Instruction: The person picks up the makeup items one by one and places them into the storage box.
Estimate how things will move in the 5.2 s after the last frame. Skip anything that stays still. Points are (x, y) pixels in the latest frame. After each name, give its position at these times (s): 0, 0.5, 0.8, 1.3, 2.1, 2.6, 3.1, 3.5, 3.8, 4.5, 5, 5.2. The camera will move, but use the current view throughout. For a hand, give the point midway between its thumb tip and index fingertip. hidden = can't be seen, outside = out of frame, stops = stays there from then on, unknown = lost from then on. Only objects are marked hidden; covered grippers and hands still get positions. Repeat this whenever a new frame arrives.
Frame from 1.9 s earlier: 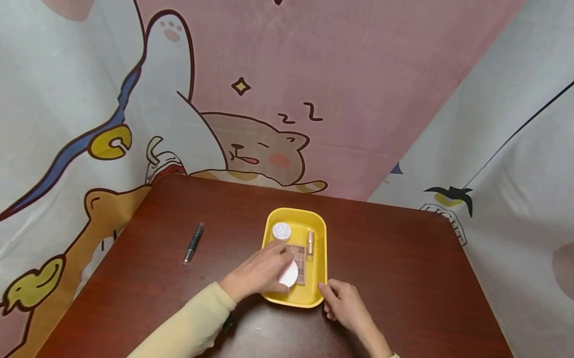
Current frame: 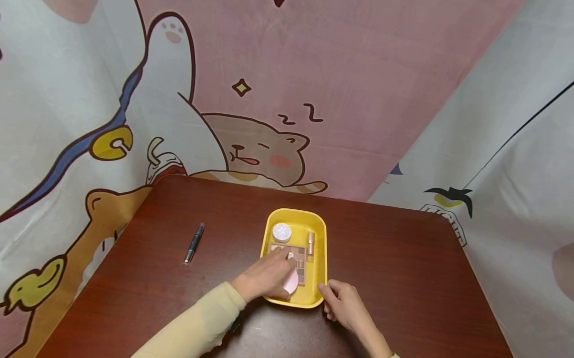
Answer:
left hand: (297, 287) (296, 283) (296, 283) (294, 280) (290, 277) (287, 257) (278, 250) (269, 246) (264, 244) (250, 242) (241, 242) (237, 242)

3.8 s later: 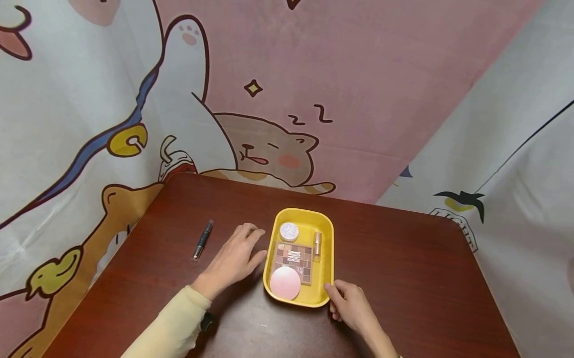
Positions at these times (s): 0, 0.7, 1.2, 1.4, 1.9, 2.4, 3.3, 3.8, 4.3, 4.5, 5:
left hand: (272, 243) (258, 240) (249, 240) (245, 239) (237, 239) (228, 238) (212, 239) (209, 240) stops

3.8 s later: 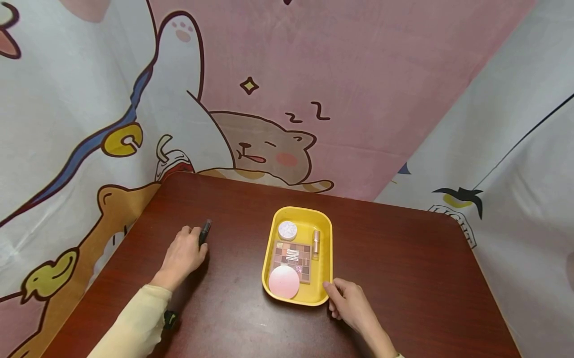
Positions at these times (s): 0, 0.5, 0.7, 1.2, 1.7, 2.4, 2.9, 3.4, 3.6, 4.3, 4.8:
black makeup pen: (203, 237) (207, 234) (206, 234) (206, 233) (205, 232) (211, 229) (221, 226) (228, 222) (230, 221) (237, 219) (238, 223)
left hand: (207, 240) (207, 241) (206, 242) (207, 242) (207, 241) (212, 241) (219, 238) (225, 236) (228, 235) (240, 234) (248, 233)

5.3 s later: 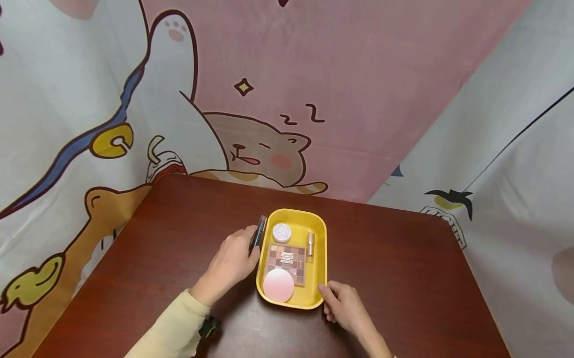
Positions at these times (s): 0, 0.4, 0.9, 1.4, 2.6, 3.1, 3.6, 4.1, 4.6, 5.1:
black makeup pen: (257, 236) (272, 246) (282, 252) (288, 256) (305, 265) (307, 270) (309, 271) (312, 274) stops
left hand: (263, 240) (279, 252) (288, 260) (295, 258) (311, 274) (312, 280) (314, 282) (316, 283) stops

